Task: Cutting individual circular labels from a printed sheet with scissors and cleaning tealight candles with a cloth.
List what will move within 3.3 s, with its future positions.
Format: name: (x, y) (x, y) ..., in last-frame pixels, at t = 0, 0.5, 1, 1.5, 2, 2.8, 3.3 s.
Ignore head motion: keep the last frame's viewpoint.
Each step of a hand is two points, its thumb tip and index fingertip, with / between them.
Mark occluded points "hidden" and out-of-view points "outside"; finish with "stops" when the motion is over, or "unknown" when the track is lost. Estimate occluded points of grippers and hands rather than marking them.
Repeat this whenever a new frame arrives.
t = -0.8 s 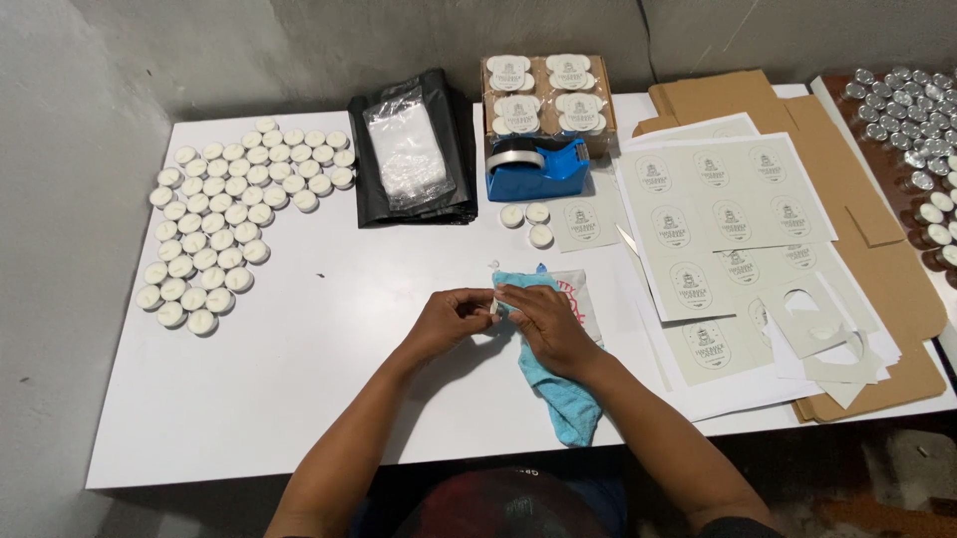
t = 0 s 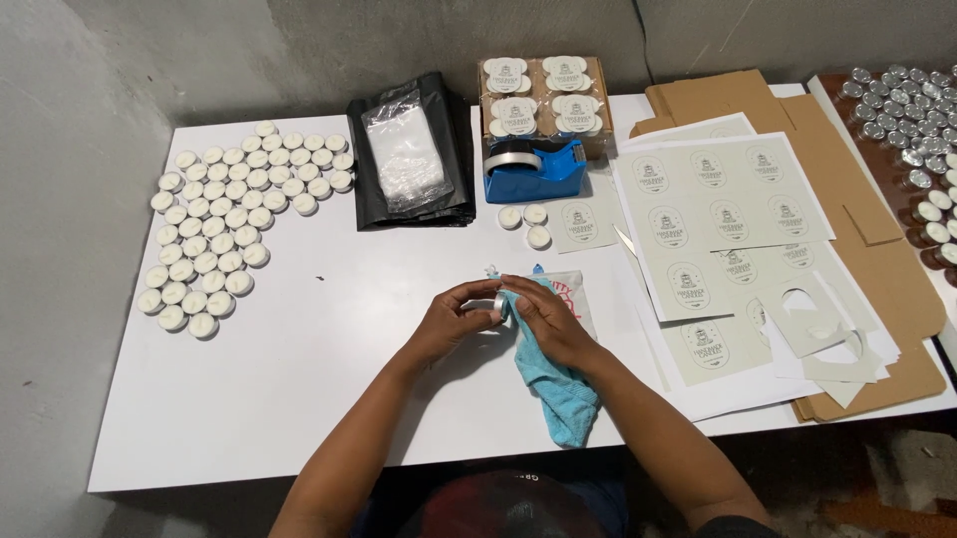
white tealight candle: (498, 306) (496, 300) (492, 285) (498, 288) (496, 288) (498, 288) (483, 269)
light blue cloth: (549, 368) (546, 367) (545, 369) (541, 367) (538, 361) (536, 361) (580, 372)
left hand: (498, 320)/(497, 282) (501, 306)/(499, 283) (494, 290)/(488, 272) (505, 294)/(493, 277) (500, 288)/(495, 282) (505, 286)/(497, 277) (487, 275)/(479, 258)
right hand: (518, 296)/(495, 285) (518, 296)/(497, 284) (521, 300)/(503, 292) (525, 298)/(518, 286) (521, 314)/(505, 289) (515, 317)/(507, 282) (560, 350)/(553, 317)

